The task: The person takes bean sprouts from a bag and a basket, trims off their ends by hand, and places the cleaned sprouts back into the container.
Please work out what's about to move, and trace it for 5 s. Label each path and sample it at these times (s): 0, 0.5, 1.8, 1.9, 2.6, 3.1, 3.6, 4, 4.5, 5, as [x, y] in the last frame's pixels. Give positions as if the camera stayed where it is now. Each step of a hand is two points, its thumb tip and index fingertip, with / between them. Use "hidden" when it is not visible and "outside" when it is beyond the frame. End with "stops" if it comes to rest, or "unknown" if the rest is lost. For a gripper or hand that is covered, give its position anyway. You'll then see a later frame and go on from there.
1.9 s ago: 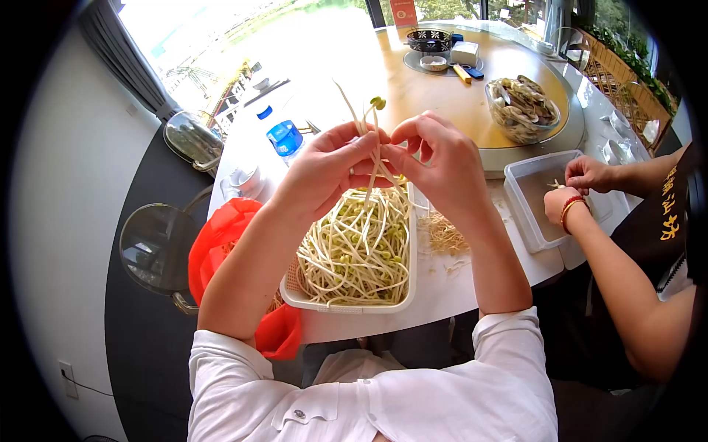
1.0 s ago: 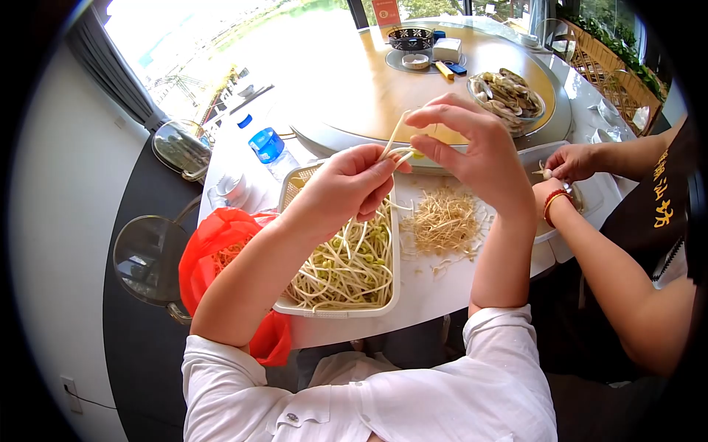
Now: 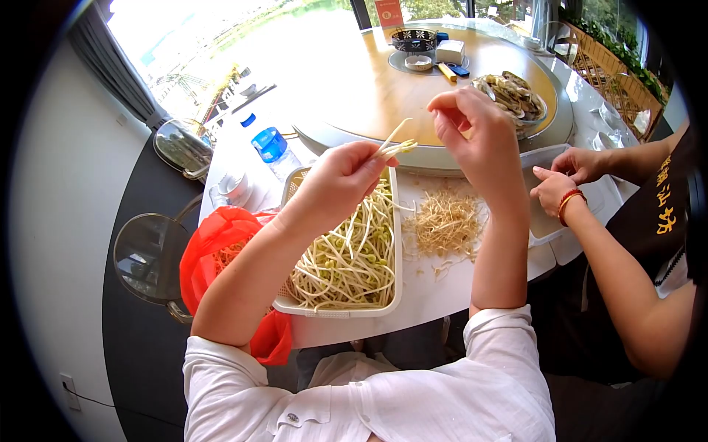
small bunch of bean sprouts: [387, 150] [401, 156] [270, 211] [284, 212] hidden hidden hidden hidden hidden hidden
left hand: [387, 160]/[395, 170] [399, 162]/[409, 178] [271, 221]/[288, 212] [285, 229]/[294, 216] [201, 288]/[197, 279] [223, 272]/[225, 260] [226, 293]/[229, 283] [233, 282]/[235, 272] [203, 266]/[202, 257] [197, 262]/[196, 256]
right hand: [435, 121]/[436, 115] [433, 128]/[432, 122] [426, 223]/[425, 211] [436, 215]/[435, 203] [449, 212]/[452, 192] [465, 210]/[465, 196] stops

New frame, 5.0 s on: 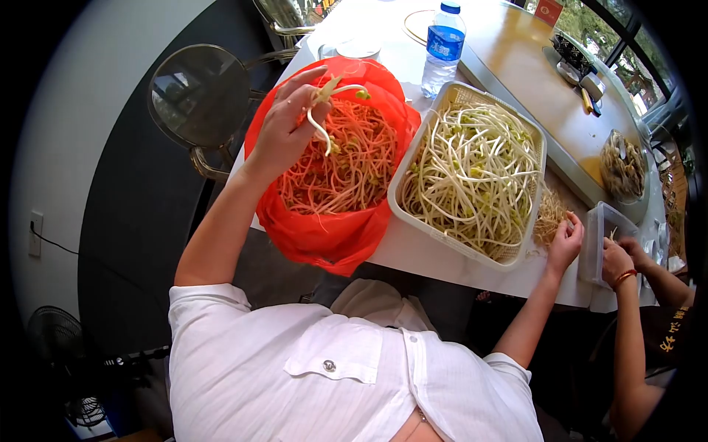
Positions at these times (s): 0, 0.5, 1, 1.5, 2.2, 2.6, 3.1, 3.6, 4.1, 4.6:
small bunch of bean sprouts: [321, 102] [313, 104] [258, 125] [263, 129] [263, 135] [272, 138] [295, 138] [339, 152] [419, 85] [449, 76]
left hand: [323, 99]/[321, 92] [316, 113]/[321, 111] [263, 124]/[276, 124] [265, 136]/[279, 133] [265, 141]/[280, 136] [266, 128]/[275, 120] [276, 123]/[285, 109] [325, 127]/[339, 124] [342, 131]/[338, 137] [329, 124]/[298, 114]
right hand: [566, 221]/[569, 213] [578, 199]/[582, 190] [454, 91]/[450, 87] [401, 137]/[401, 131] [411, 104]/[401, 96] [480, 121]/[479, 103] [325, 164]/[332, 132] [364, 154]/[366, 149] [421, 94]/[418, 112] [458, 94]/[444, 105]

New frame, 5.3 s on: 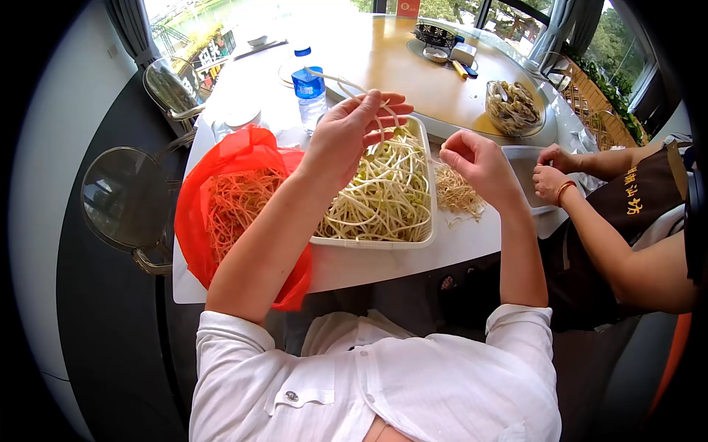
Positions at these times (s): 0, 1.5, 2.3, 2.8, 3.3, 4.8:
single bean sprout: hidden hidden hidden [273, 205] [271, 157] hidden
left hand: [374, 90]/[399, 101] [379, 144]/[381, 130] [217, 217]/[217, 206] [267, 220]/[265, 214] [264, 164]/[278, 159] [433, 226]/[445, 196]
right hand: [441, 155]/[442, 144] [487, 175]/[493, 157] [475, 180]/[483, 174] [469, 175]/[477, 155] [456, 176]/[459, 158] [480, 186]/[486, 166]

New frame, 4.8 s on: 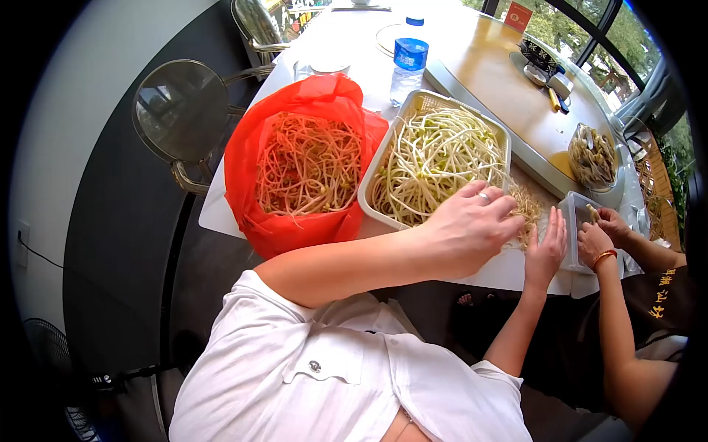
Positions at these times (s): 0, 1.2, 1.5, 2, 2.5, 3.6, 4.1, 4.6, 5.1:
small bunch of bean sprouts: hidden [310, 152] [281, 115] [398, 91] [463, 102] hidden hidden hidden hidden
left hand: [496, 247]/[519, 221] [296, 156]/[301, 148] [281, 111]/[295, 117] [396, 86]/[418, 90] [471, 102]/[483, 104] [467, 145]/[462, 126] [475, 141]/[479, 130] [393, 219]/[416, 203] [277, 187]/[283, 177]
right hand: [543, 223]/[556, 206] [535, 233]/[544, 221] [536, 229]/[545, 218] [466, 178]/[465, 164] [482, 182]/[495, 174] [536, 220]/[546, 207] [529, 218]/[537, 205] [522, 180]/[522, 168] [508, 175]/[506, 165]

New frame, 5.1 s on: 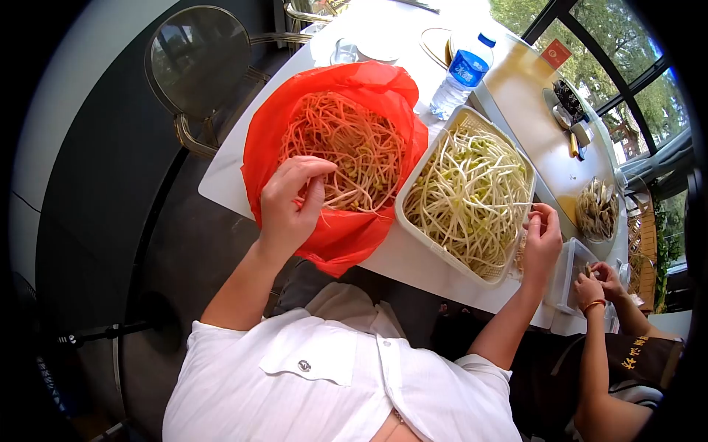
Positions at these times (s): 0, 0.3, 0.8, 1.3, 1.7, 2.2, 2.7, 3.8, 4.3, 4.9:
small bunch of bean sprouts: hidden hidden hidden hidden hidden hidden [363, 86] [371, 78] [344, 113] [344, 111]
red plastic bag: [334, 166] [334, 166] [322, 168] [311, 167] [301, 165] [317, 161] [331, 162] stops
left hand: [317, 176]/[329, 168] [314, 165]/[311, 164] [306, 181]/[305, 180] [304, 174]/[297, 163] [281, 134]/[281, 123] [284, 93]/[282, 83] [287, 91]/[285, 87] [377, 102]/[388, 102] [344, 125]/[355, 137] [353, 133]/[358, 138]
right hand: [534, 216]/[534, 206] [532, 166]/[534, 158] [369, 124]/[376, 118] [335, 137]/[344, 108] [323, 140]/[329, 117] [342, 144]/[344, 117] [357, 98]/[355, 84] [368, 62]/[354, 63] [371, 102]/[373, 101] [353, 112]/[361, 111]

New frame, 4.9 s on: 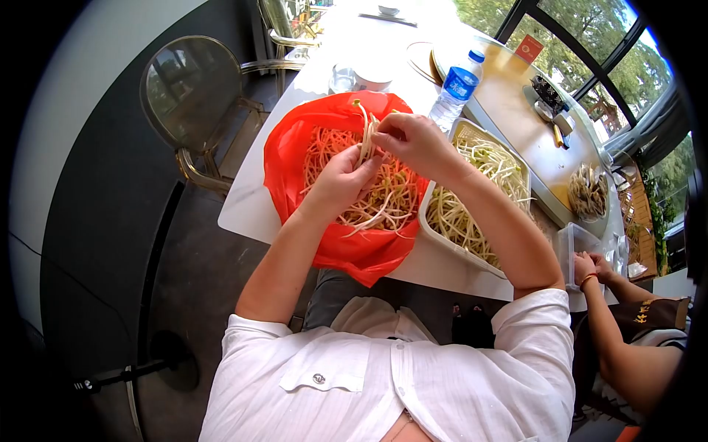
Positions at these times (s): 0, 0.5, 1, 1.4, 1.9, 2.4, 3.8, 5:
small bunch of bean sprouts: [367, 137] [357, 143] [366, 136] [398, 101] [397, 111] [413, 106] [520, 167] hidden
left hand: [379, 156]/[383, 161] [369, 160]/[370, 160] [363, 161]/[355, 156] [344, 166]/[341, 147] [358, 154]/[364, 150] [346, 148]/[348, 150] [374, 159]/[386, 154] [570, 241]/[568, 223]
right hand: [376, 138]/[381, 136] [368, 142]/[371, 133] [359, 119]/[358, 132] [393, 90]/[387, 98] [392, 97]/[383, 108] [415, 87]/[405, 99] [519, 156]/[515, 172] [603, 228]/[605, 213]

